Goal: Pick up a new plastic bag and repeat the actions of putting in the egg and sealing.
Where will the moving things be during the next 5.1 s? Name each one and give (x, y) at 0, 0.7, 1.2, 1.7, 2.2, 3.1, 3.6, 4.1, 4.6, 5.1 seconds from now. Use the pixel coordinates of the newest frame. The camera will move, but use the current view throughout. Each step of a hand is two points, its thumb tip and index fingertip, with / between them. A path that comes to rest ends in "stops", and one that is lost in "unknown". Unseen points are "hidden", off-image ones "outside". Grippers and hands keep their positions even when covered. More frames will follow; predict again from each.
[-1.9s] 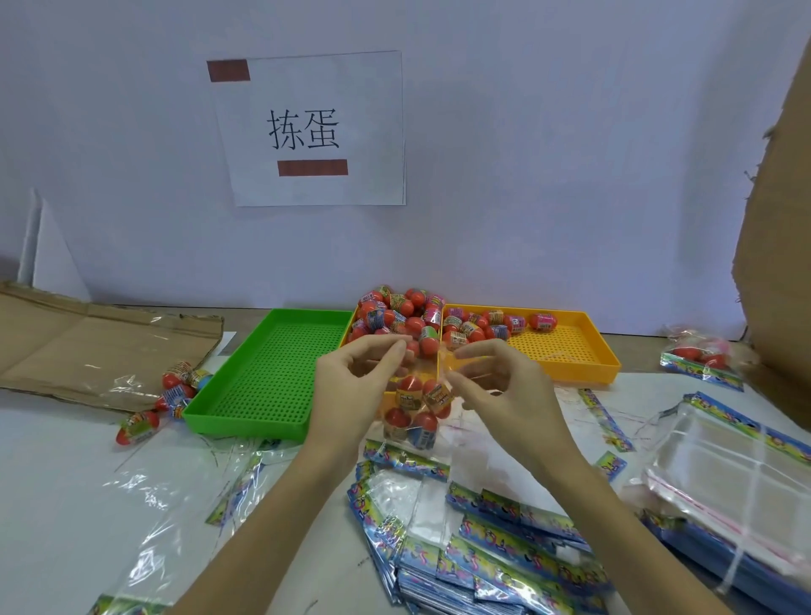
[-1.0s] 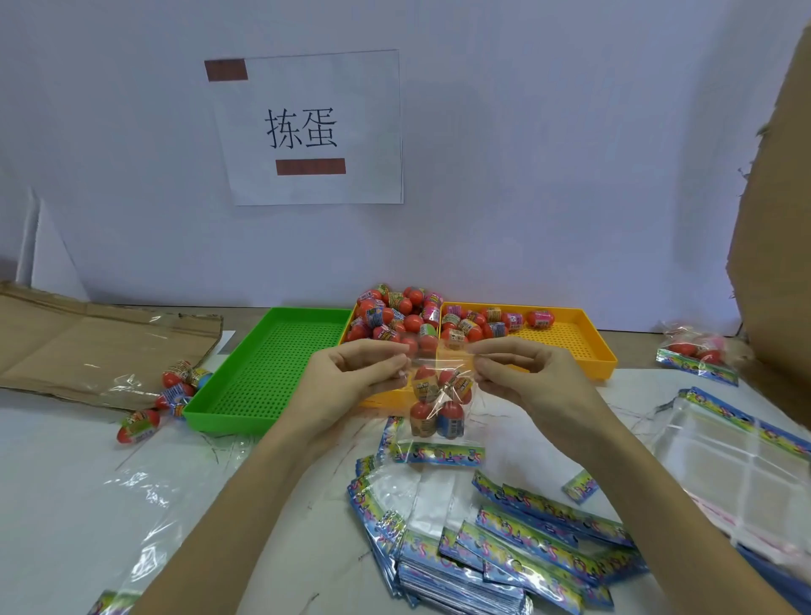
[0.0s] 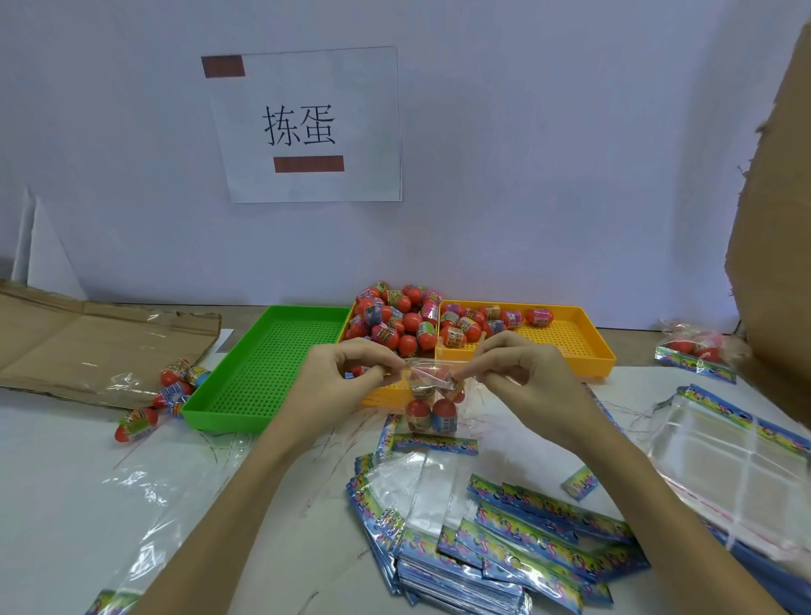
clear header bag filled with toy eggs: (433, 404) (427, 413) (427, 387) (428, 379) (438, 385) (436, 343) (432, 332) (410, 314) (427, 316) (410, 411)
left hand: (381, 372)/(401, 367) (435, 375)/(433, 369) (407, 350)/(409, 346) (400, 339)/(404, 340) (415, 350)/(419, 360) (439, 366)/(430, 347) (419, 350)/(419, 340) (394, 331)/(391, 326) (433, 347)/(422, 335) (414, 352)/(414, 362)
right hand: (481, 370)/(457, 373) (476, 373)/(464, 375) (463, 353)/(457, 364) (471, 341)/(465, 352) (471, 342)/(465, 353) (478, 343)/(461, 357) (435, 372)/(443, 339) (470, 381)/(458, 378) (438, 358)/(433, 368) (453, 415)/(456, 418)

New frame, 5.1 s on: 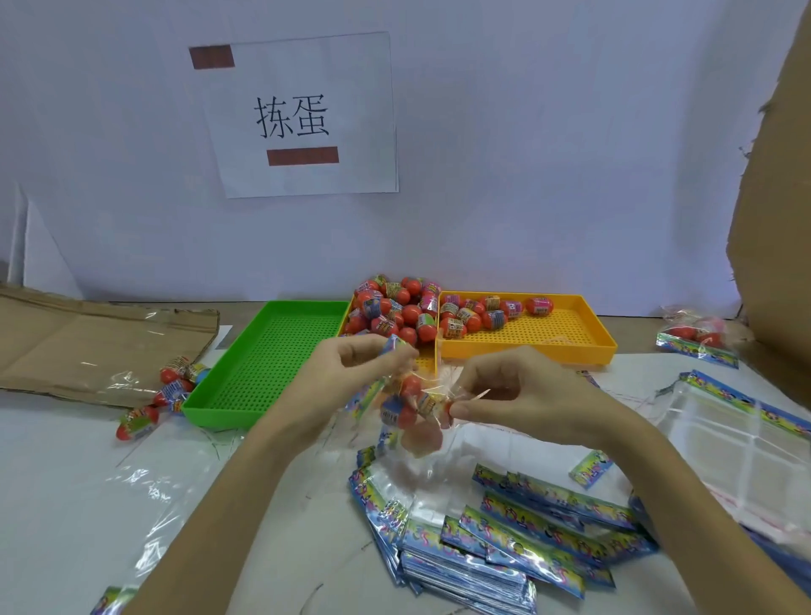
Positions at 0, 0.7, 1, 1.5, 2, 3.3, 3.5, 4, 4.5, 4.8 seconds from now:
clear header bag filled with toy eggs: (411, 403) (425, 377) (425, 351) (424, 347) (422, 358) (668, 320) stops
clear plastic bag with colorful header: hidden hidden hidden hidden hidden hidden hidden (522, 403) (496, 376) (468, 375)
left hand: (413, 344)/(414, 354) (406, 327)/(409, 332) (391, 325)/(401, 313) (372, 300)/(399, 307) (388, 330)/(373, 308) (391, 376)/(405, 374) (411, 340)/(395, 381) (478, 411)/(473, 413) (461, 367)/(442, 339) (428, 350)/(420, 359)
right hand: (453, 406)/(457, 409) (458, 348)/(458, 365) (503, 303)/(473, 354) (460, 361)/(464, 319) (472, 353)/(465, 357) (481, 377)/(480, 373) (486, 431)/(499, 390) (534, 395)/(524, 395) (477, 361)/(462, 374) (508, 374)/(503, 366)

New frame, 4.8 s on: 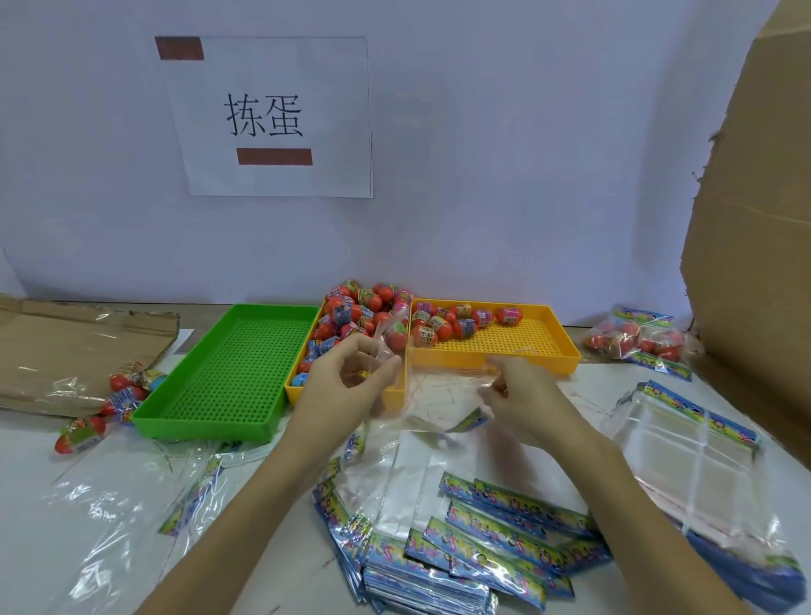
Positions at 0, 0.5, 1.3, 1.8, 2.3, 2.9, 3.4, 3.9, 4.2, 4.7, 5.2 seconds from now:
clear plastic bag with colorful header: (437, 384) (413, 394) (409, 399) (413, 411) (406, 404) (461, 378) (401, 417) (368, 379) (338, 354) (414, 324) (393, 398)
left hand: (397, 360)/(389, 368) (417, 374)/(426, 373) (411, 372)/(413, 373) (421, 378)/(425, 379) (406, 374)/(406, 374) (379, 331)/(387, 380) (406, 367)/(417, 369) (402, 356)/(414, 357) (390, 360)/(409, 364) (349, 323)/(370, 354) (399, 371)/(395, 360)
right hand: (476, 383)/(472, 376) (432, 371)/(411, 391) (430, 383)/(402, 383) (430, 391)/(408, 410) (454, 346)/(434, 348) (482, 321)/(474, 322) (455, 335)/(438, 352) (441, 344)/(417, 332) (421, 356)/(414, 326) (452, 334)/(438, 334) (434, 362)/(423, 374)

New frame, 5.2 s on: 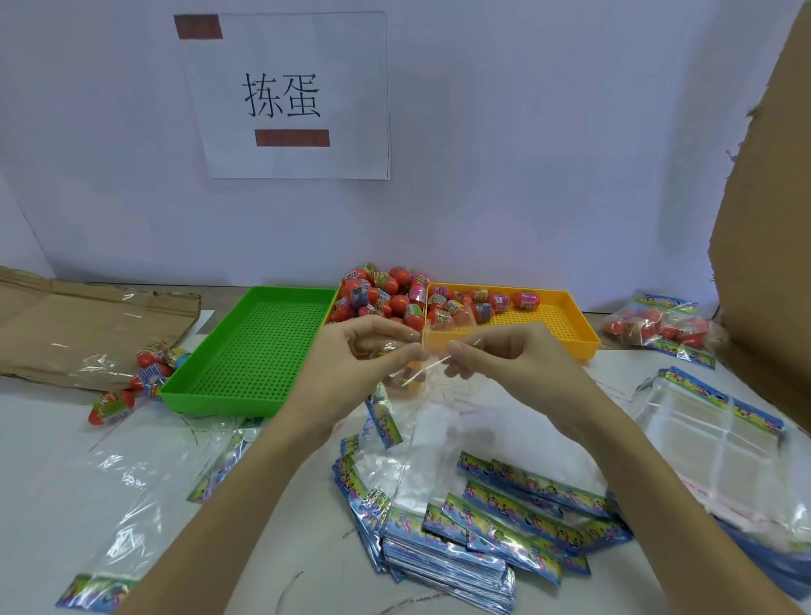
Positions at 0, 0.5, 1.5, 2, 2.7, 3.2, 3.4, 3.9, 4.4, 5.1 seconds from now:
clear plastic bag with colorful header: (412, 378) (409, 384) (393, 374) (387, 375) (337, 331) (362, 335) (384, 364) (393, 379) (392, 388) (320, 339)
red toy egg with pink wrapper: hidden hidden hidden hidden (390, 319) (416, 312) (441, 296) (404, 319) (378, 357) (345, 354)
left hand: (417, 352)/(413, 340) (417, 347)/(415, 347) (415, 335)/(394, 298) (392, 365)/(387, 336) (339, 314)/(325, 308) (372, 329)/(357, 317) (403, 360)/(389, 340) (421, 355)/(408, 330) (411, 360)/(412, 330) (306, 286)/(301, 292)
right hand: (453, 343)/(441, 355) (445, 345)/(435, 356) (439, 352)/(415, 347) (442, 330)/(418, 336) (375, 320)/(375, 298) (409, 313)/(421, 300) (446, 298)/(456, 289) (412, 321)/(419, 299) (391, 340)/(387, 350) (357, 373)/(342, 354)

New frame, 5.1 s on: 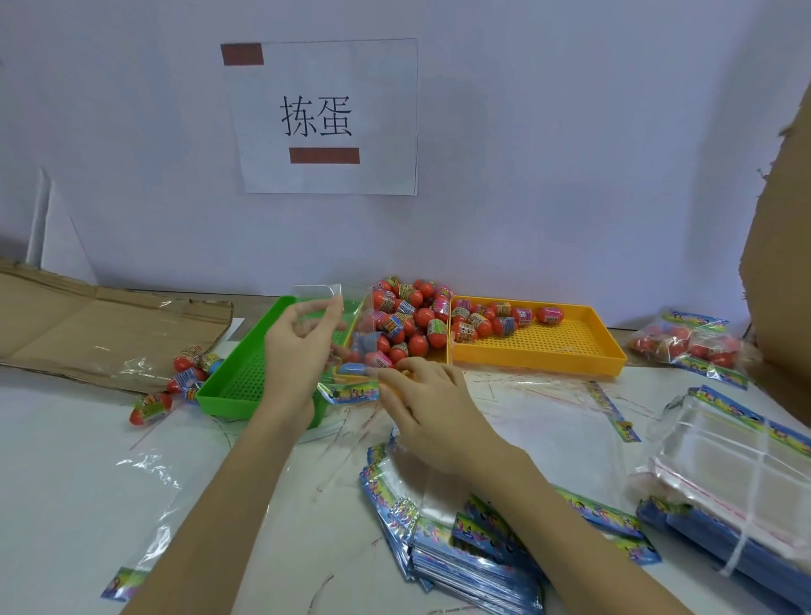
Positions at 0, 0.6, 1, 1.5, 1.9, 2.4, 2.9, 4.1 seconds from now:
clear plastic bag with colorful header: (350, 349) (369, 348) (414, 367) (418, 386) (415, 389) (416, 387) (406, 400) (422, 339)
red toy egg with pink wrapper: (374, 363) (348, 360) (388, 386) (394, 386) (399, 386) (406, 386) (396, 404) hidden
red toy egg with pink wrapper: (379, 361) (425, 346) (472, 303) (446, 309) (438, 320) (429, 333) (416, 392) (435, 330)
left hand: (338, 297)/(333, 303) (364, 313)/(350, 294) (425, 350)/(410, 305) (433, 349)/(428, 301) (433, 350)/(426, 303) (439, 344)/(427, 296) (433, 349)/(419, 306) (418, 351)/(406, 321)
right hand: (385, 383)/(369, 363) (411, 348)/(422, 335) (467, 306)/(474, 293) (450, 320)/(456, 295) (446, 328)/(445, 304) (444, 335)/(431, 316) (415, 377)/(422, 360) (449, 358)/(453, 341)

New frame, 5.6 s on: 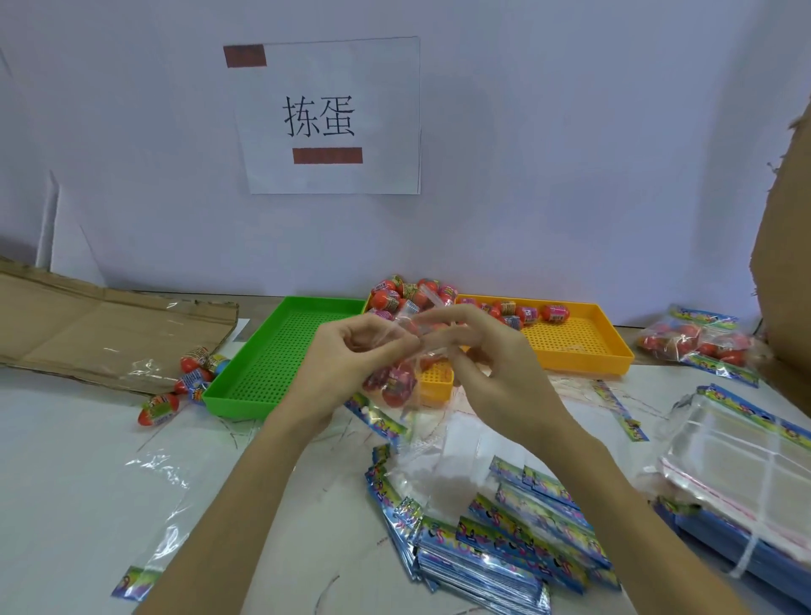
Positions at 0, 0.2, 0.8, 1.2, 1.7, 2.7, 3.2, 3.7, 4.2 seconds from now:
clear plastic bag with colorful header: (394, 374) (392, 357) (345, 332) (355, 334) (382, 345) (409, 375) (410, 382) (400, 384) (397, 357)
red toy egg with pink wrapper: (376, 379) (365, 367) (329, 347) (339, 350) (363, 360) (393, 381) (397, 388) hidden hidden
red toy egg with pink wrapper: (398, 385) (390, 370) (354, 348) (364, 350) (385, 361) (414, 392) (419, 399) (405, 405) (410, 374)
red toy egg with blue wrapper: hidden hidden (383, 341) (412, 335) (451, 327) (443, 324) (423, 344) (398, 378) (389, 334)
left hand: (418, 345)/(411, 340) (401, 327)/(393, 329) (329, 296)/(337, 310) (342, 298)/(349, 312) (377, 314)/(377, 322) (415, 334)/(419, 328) (410, 332)/(419, 323) (399, 313)/(420, 323) (412, 336)/(408, 329)
right hand: (453, 347)/(426, 321) (464, 331)/(454, 300) (387, 374)/(372, 371) (382, 381)/(371, 366) (442, 328)/(447, 313) (448, 333)/(442, 307) (421, 357)/(424, 328) (425, 364)/(413, 357) (468, 318)/(456, 287)

